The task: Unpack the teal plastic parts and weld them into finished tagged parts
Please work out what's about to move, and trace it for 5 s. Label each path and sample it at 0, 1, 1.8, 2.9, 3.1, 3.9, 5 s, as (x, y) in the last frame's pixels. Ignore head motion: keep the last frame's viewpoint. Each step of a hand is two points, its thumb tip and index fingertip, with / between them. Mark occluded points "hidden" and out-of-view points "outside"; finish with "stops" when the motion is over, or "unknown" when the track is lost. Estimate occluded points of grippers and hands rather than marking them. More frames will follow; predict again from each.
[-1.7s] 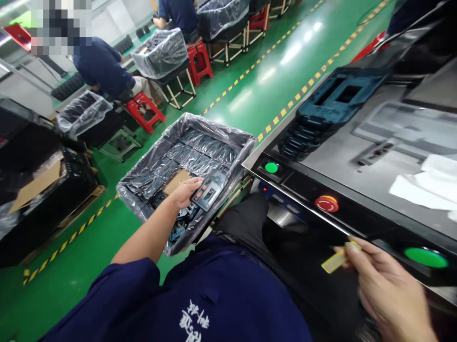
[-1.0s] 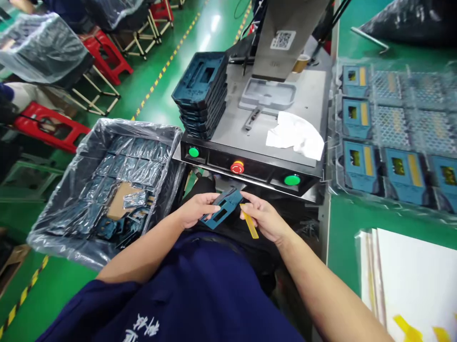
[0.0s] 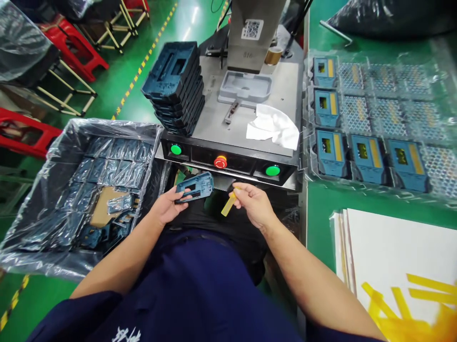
teal plastic housing: (195, 187) (208, 187) (217, 192) (214, 200) (214, 200) (211, 198) (255, 83)
yellow tag strip: (229, 203) (213, 196) (215, 204) (213, 207) (210, 208) (204, 204) (247, 89)
left hand: (185, 195)/(185, 186) (199, 201)/(200, 189) (210, 212)/(214, 191) (208, 210)/(211, 195) (206, 211)/(209, 195) (189, 190)/(202, 196) (157, 189)/(153, 187)
right hand: (233, 190)/(233, 186) (229, 204)/(225, 205) (227, 206)/(231, 204) (223, 217)/(224, 182) (223, 218)/(225, 181) (219, 214)/(222, 181) (254, 95)/(271, 74)

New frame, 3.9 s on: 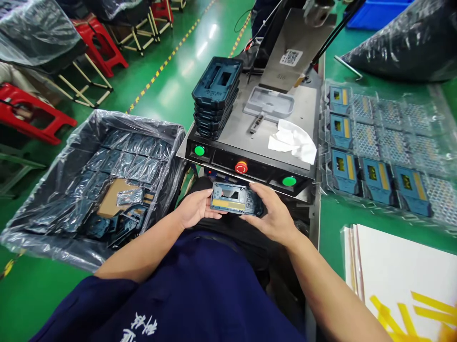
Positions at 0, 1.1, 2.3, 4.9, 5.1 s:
teal plastic housing: (235, 199) (281, 100) (270, 97) (275, 98) (275, 98)
yellow tag strip: (228, 204) (272, 103) (263, 100) hidden (267, 99)
left hand: (213, 190)/(224, 196) (172, 186)/(166, 184) (172, 185)/(168, 183) (145, 193)/(139, 194) (155, 189)/(152, 191)
right hand: (242, 215)/(250, 184) (280, 110)/(297, 94) (263, 107)/(262, 108) (285, 177)/(282, 182) (287, 177)/(283, 183)

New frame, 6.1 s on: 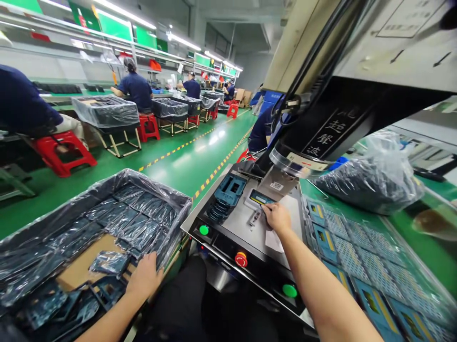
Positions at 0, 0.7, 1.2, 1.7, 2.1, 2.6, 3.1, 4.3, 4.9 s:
teal plastic housing: (263, 200) (266, 223) (238, 291) (236, 303) (226, 295) (231, 311) (228, 317) (230, 319) (235, 299)
yellow tag strip: (258, 200) hidden hidden hidden (234, 289) (231, 302) (230, 305) (231, 302) (232, 309)
left hand: (159, 266)/(156, 257) (165, 262)/(162, 248) (238, 297)/(232, 288) (233, 309)/(233, 303) (229, 279)/(219, 276) (229, 292)/(218, 285) (224, 297)/(211, 298) (224, 280)/(216, 294) (218, 302)/(220, 306)
right hand: (263, 205)/(263, 208) (274, 238)/(269, 236) (247, 305)/(239, 298) (240, 304)/(231, 292) (237, 304)/(231, 294) (235, 307)/(231, 305) (235, 306)/(231, 312) (242, 305)/(233, 304) (240, 320)/(237, 317)

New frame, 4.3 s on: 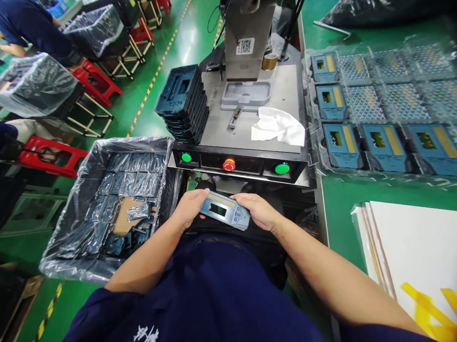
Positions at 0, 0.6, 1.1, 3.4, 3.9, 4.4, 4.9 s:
teal plastic housing: (225, 210) (224, 196) (226, 198) outside stops
yellow tag strip: (222, 199) (221, 204) (223, 207) outside stops
teal plastic housing: (178, 89) (178, 89) (178, 89) (184, 87) (152, 51) (192, 160) (211, 214)
left hand: (212, 188)/(212, 200) (209, 204)/(211, 206) (207, 211)/(212, 213) (198, 94)/(174, 80) (172, 95)/(140, 53) unknown
right hand: (233, 197)/(228, 200) (233, 208)/(229, 207) (235, 208)/(231, 210) unknown

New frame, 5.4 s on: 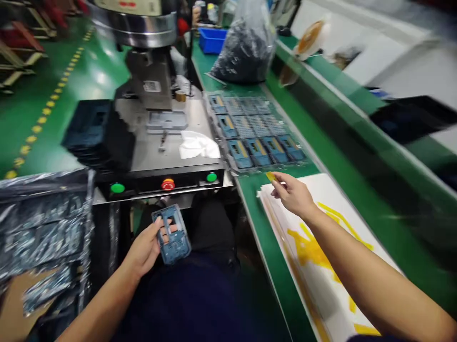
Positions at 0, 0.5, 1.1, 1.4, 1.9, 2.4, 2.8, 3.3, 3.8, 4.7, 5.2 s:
teal plastic housing: (171, 234) (156, 247) (158, 222) (167, 222) (168, 220) (160, 214) (163, 216) (152, 226) (163, 142) (156, 119) (148, 116)
yellow tag strip: (271, 177) (164, 219) (172, 210) (177, 205) (175, 207) (164, 226) (170, 223) (167, 227) (174, 147) (164, 122) (158, 122)
left hand: (165, 220)/(172, 221) (159, 219)/(168, 225) (163, 219)/(156, 217) (160, 216)/(171, 219) (157, 222)/(162, 218) (171, 234)/(165, 217) (171, 224)/(167, 218) (166, 227)/(164, 221) (142, 225)/(147, 221) (122, 231)/(130, 230) (127, 227)/(133, 226)
right hand: (271, 183)/(267, 177) (171, 214)/(176, 211) (180, 206)/(182, 203) (186, 201)/(187, 199) (189, 203)/(191, 202) (175, 218)/(180, 218) (179, 213)/(181, 212) (178, 231)/(168, 204) (184, 153)/(186, 132) (170, 121)/(173, 118) (161, 127)/(164, 126)

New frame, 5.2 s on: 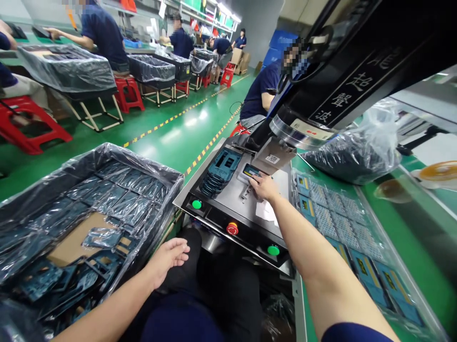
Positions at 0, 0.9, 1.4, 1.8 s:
teal plastic housing: (255, 174) (240, 182) stops
left hand: (190, 244)/(188, 244) (203, 237)/(201, 224) (139, 239)/(139, 233) (114, 257)/(104, 255)
right hand: (250, 180)/(250, 179) (261, 251)/(265, 261) unknown

